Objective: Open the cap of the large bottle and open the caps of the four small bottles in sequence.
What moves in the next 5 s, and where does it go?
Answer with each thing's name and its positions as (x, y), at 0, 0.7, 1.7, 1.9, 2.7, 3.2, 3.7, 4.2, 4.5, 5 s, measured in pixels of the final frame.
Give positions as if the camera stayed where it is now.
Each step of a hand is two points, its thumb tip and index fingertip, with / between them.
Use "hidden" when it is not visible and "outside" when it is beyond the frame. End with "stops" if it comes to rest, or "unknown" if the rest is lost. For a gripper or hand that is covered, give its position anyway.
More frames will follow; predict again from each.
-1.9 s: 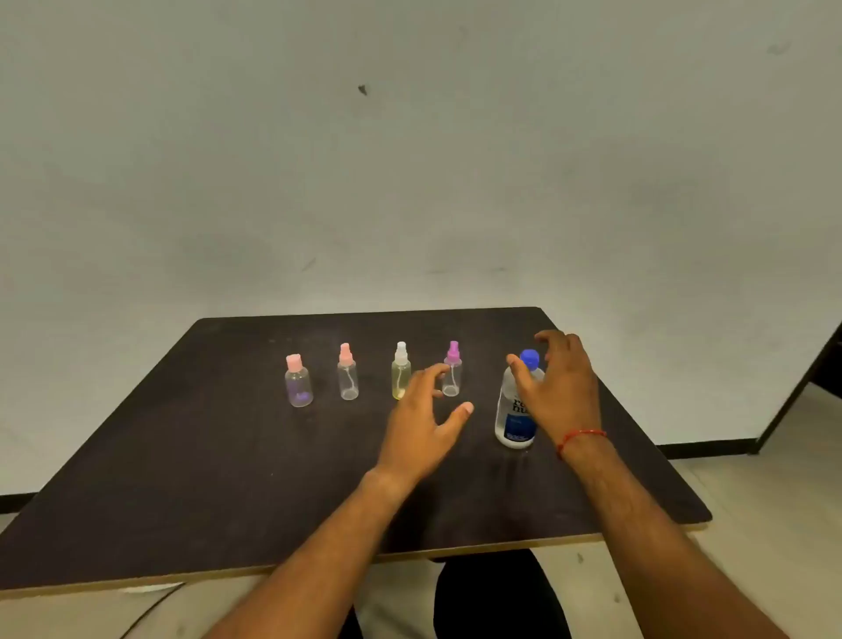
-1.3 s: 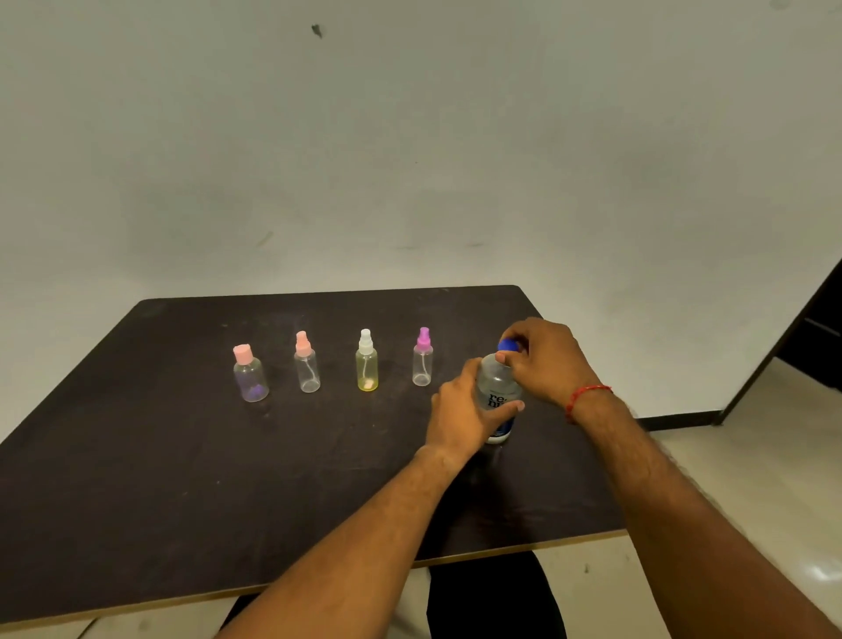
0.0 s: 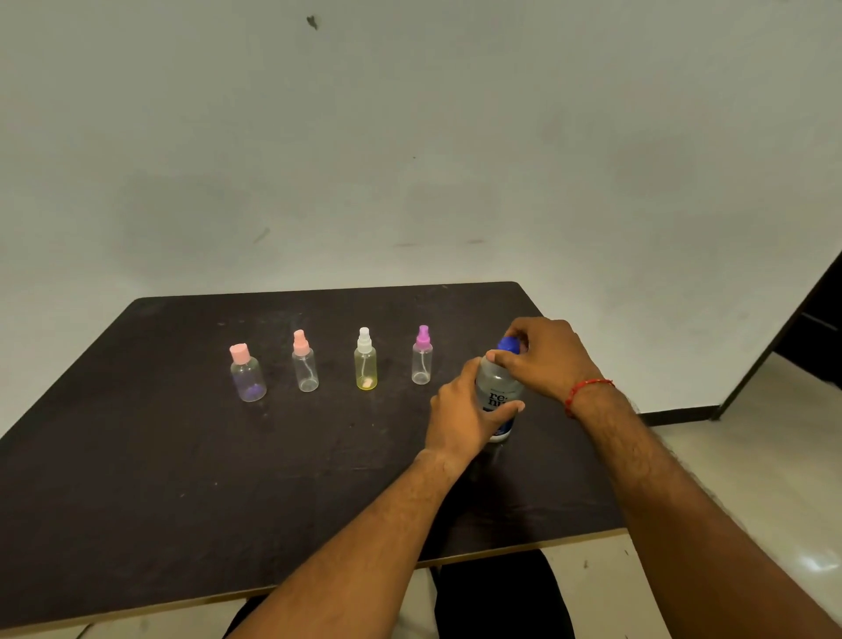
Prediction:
large clear bottle with blue label: (497, 397) (500, 395) (490, 381) stops
blue screw cap: (508, 345) (546, 392) (532, 442) stops
small slim clear bottle: (421, 365) (421, 365) (421, 365) (421, 365) (417, 359) (388, 376) (370, 384) (375, 379) (378, 379) (384, 380)
purple spray cap with tube: (422, 335) (422, 335) (422, 335) (422, 335) (422, 335) (405, 345) (386, 352) (390, 347) (389, 349) (397, 348)
left hand: (523, 403)/(493, 362) (522, 407)/(490, 361) (490, 418)/(462, 379) (445, 400)/(425, 376) (428, 358)/(423, 360) (401, 380)/(392, 360) (388, 391)/(375, 366) (394, 386)/(380, 367) (396, 383)/(380, 364) (401, 386)/(389, 366)
right hand: (489, 354)/(504, 347) (537, 402)/(550, 384) (525, 461)/(549, 417) (513, 447)/(523, 428) (420, 342)/(427, 317) (387, 351)/(397, 350) (365, 366)/(380, 333) (373, 354)/(391, 324) (382, 360)/(387, 322) (391, 361)/(392, 318)

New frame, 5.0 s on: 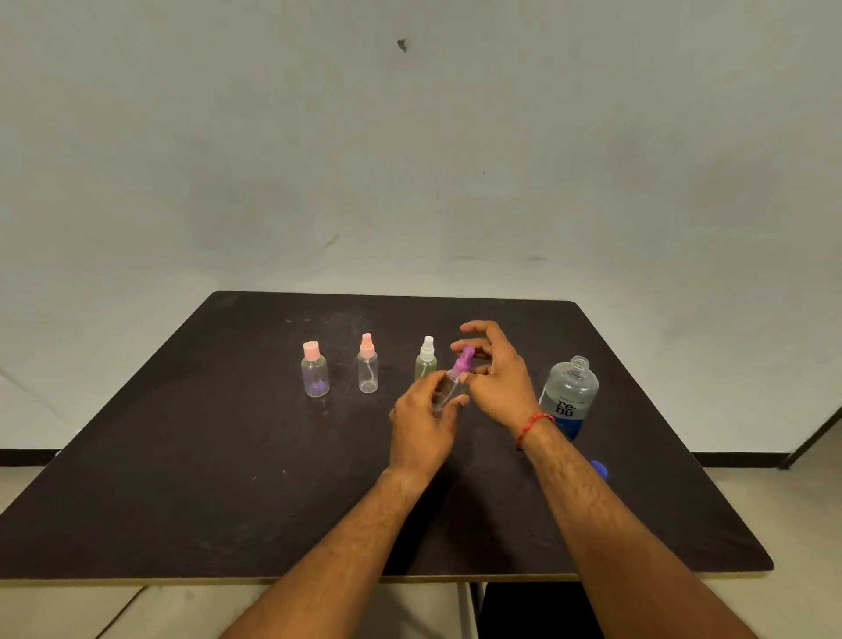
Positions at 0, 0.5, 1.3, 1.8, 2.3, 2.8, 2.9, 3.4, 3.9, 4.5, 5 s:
small slim clear bottle: (449, 390) (453, 391) (464, 389) (472, 375) (471, 372) (473, 372) (476, 372) (472, 381) stops
purple spray cap with tube: (464, 360) (469, 362) (523, 342) (530, 374) (494, 403) stops
left hand: (465, 397)/(454, 377) (470, 397)/(459, 375) (477, 401)/(466, 380) (482, 382)/(469, 369) (478, 384)/(467, 368) (472, 391)/(469, 376) (475, 390)/(470, 374) (473, 389)/(457, 368) (437, 385)/(405, 359) (443, 373)/(434, 357) (439, 376)/(436, 359)
right hand: (459, 372)/(462, 330) (459, 377)/(456, 343) (513, 346)/(509, 339) (517, 368)/(531, 367) (486, 406)/(495, 400) (486, 395)/(492, 396) (486, 394)/(492, 395) (478, 406)/(492, 391) (474, 398)/(487, 385) (446, 358)/(461, 344) (425, 355)/(428, 351)

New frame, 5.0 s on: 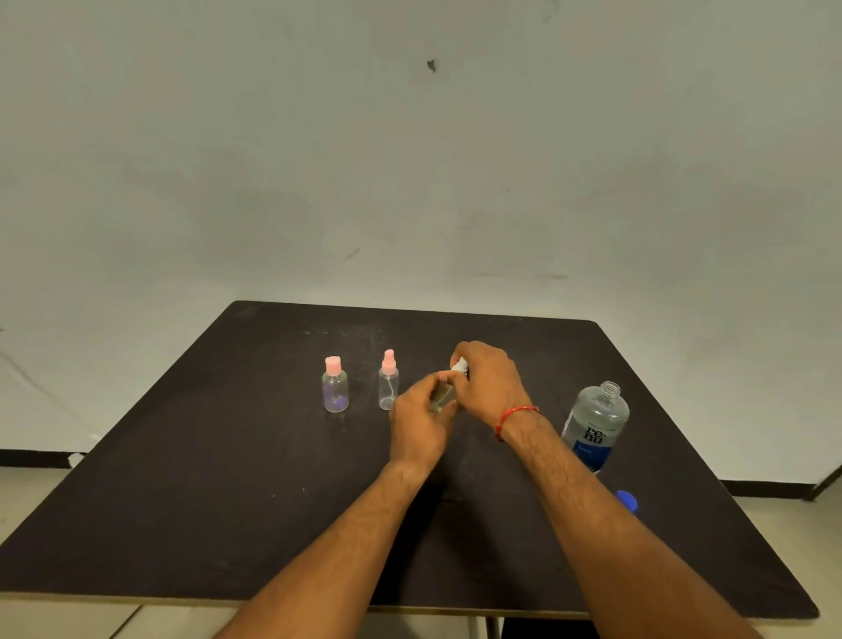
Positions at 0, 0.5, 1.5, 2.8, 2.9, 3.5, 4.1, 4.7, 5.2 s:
white spray cap with tube: (459, 368) (456, 375) (462, 369) (466, 354) (470, 349) (494, 375) (470, 420) (463, 420) (461, 425)
left hand: (464, 396)/(461, 379) (464, 402)/(455, 384) (466, 405)/(456, 380) (458, 409)/(444, 386) (455, 408)/(442, 384) (447, 401)/(434, 383) (451, 402)/(440, 386) (458, 398)/(448, 385) (454, 403)/(438, 383)
right hand: (450, 375)/(453, 371) (451, 391)/(442, 377) (452, 380)/(445, 366) (460, 363)/(455, 354) (463, 357)/(460, 348) (483, 371)/(490, 369) (469, 419)/(473, 420) (461, 420)/(469, 419) (453, 421)/(467, 419)

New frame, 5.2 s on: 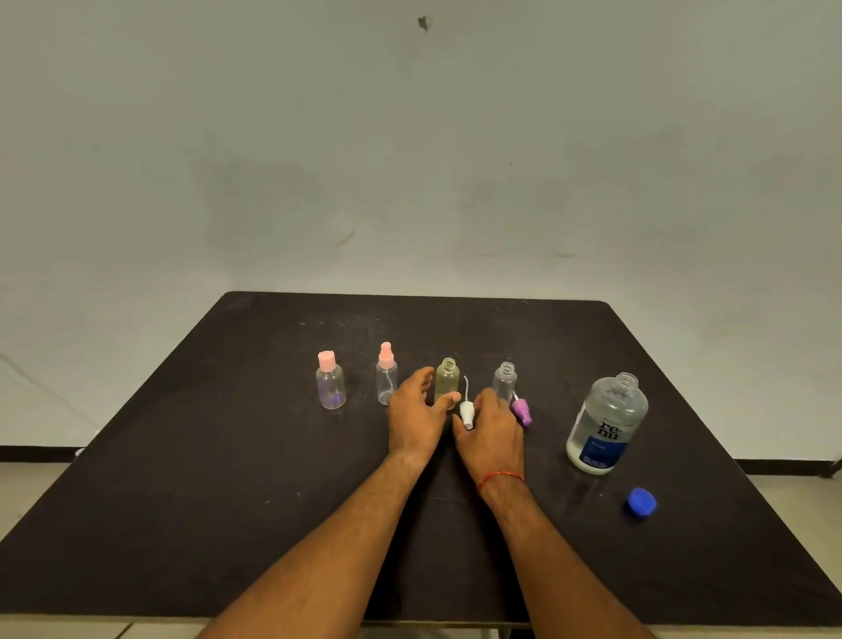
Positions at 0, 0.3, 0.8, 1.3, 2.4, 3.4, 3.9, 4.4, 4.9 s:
pink spray cap with tube: (385, 353) (385, 353) (385, 353) (385, 353) (396, 366) (405, 358) (411, 354) (438, 338) (460, 351)
left hand: (457, 396)/(440, 375) (429, 391)/(409, 371) (412, 382)/(368, 358) (399, 378)/(394, 368) (401, 385)/(400, 377) (409, 387)/(401, 369) (411, 388)/(400, 369) (403, 390)/(390, 370) (394, 390)/(378, 370)
right hand: (457, 415)/(472, 413) (457, 413)/(470, 412) (443, 421)/(453, 418) (401, 367)/(418, 355) (392, 384)/(382, 370) (397, 374)/(389, 361) (405, 372)/(396, 350) (429, 347)/(425, 333) (451, 357)/(448, 342)

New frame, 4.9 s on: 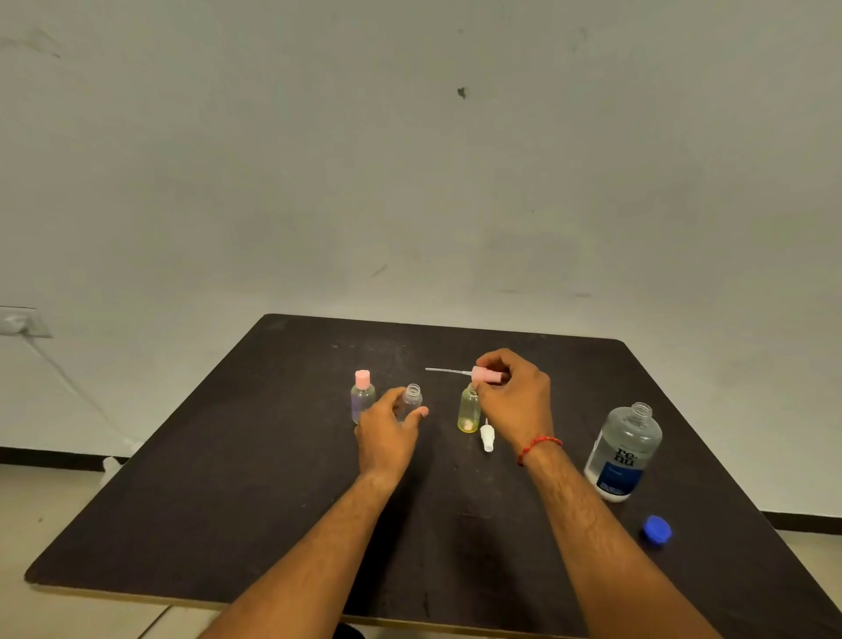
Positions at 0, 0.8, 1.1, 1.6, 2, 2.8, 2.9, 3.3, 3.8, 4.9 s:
pink spray cap with tube: (487, 375) (446, 432) stops
left hand: (423, 409)/(408, 390) (421, 407)/(410, 391) (424, 402)/(412, 385) (432, 402)/(422, 384) (423, 400)/(407, 381) (379, 406)/(339, 391) (382, 406)/(341, 388) (384, 400)/(369, 385) (378, 402)/(368, 385) (377, 403)/(364, 385)
right hand: (479, 381)/(476, 366) (444, 427)/(451, 434) (443, 431)/(449, 435) (438, 432)/(451, 419) (437, 433)/(446, 430) (429, 442)/(444, 439) (429, 444)/(443, 442) (419, 416)/(431, 417) (355, 379)/(364, 376) (367, 390)/(355, 378)

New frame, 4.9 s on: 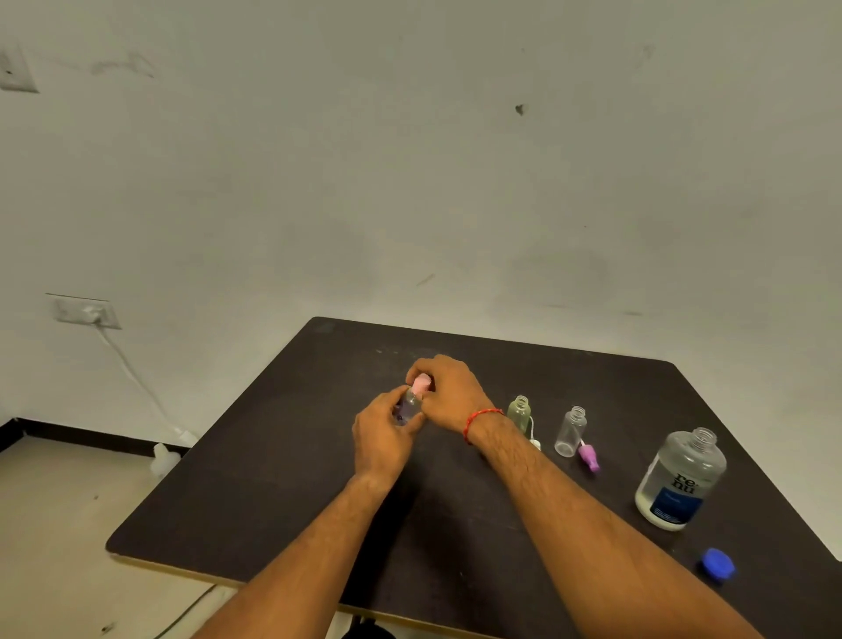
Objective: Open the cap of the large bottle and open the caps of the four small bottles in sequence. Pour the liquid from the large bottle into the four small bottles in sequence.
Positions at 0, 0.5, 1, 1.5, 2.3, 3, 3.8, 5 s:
pink cylindrical cap: (421, 383) (423, 386) (440, 398) (435, 420) stops
left hand: (427, 410)/(415, 391) (429, 417)/(412, 394) (421, 415)/(405, 394) (415, 412)/(400, 392) (420, 411)/(406, 386) (419, 402)/(404, 388) (532, 453)/(525, 437) (590, 446)/(543, 412)
right hand: (420, 396)/(408, 384) (424, 396)/(410, 393) (438, 398)/(446, 397) (434, 417)/(433, 415) (438, 417)/(434, 419) (444, 450)/(449, 437) (569, 478)/(580, 458) (656, 485)/(706, 464)

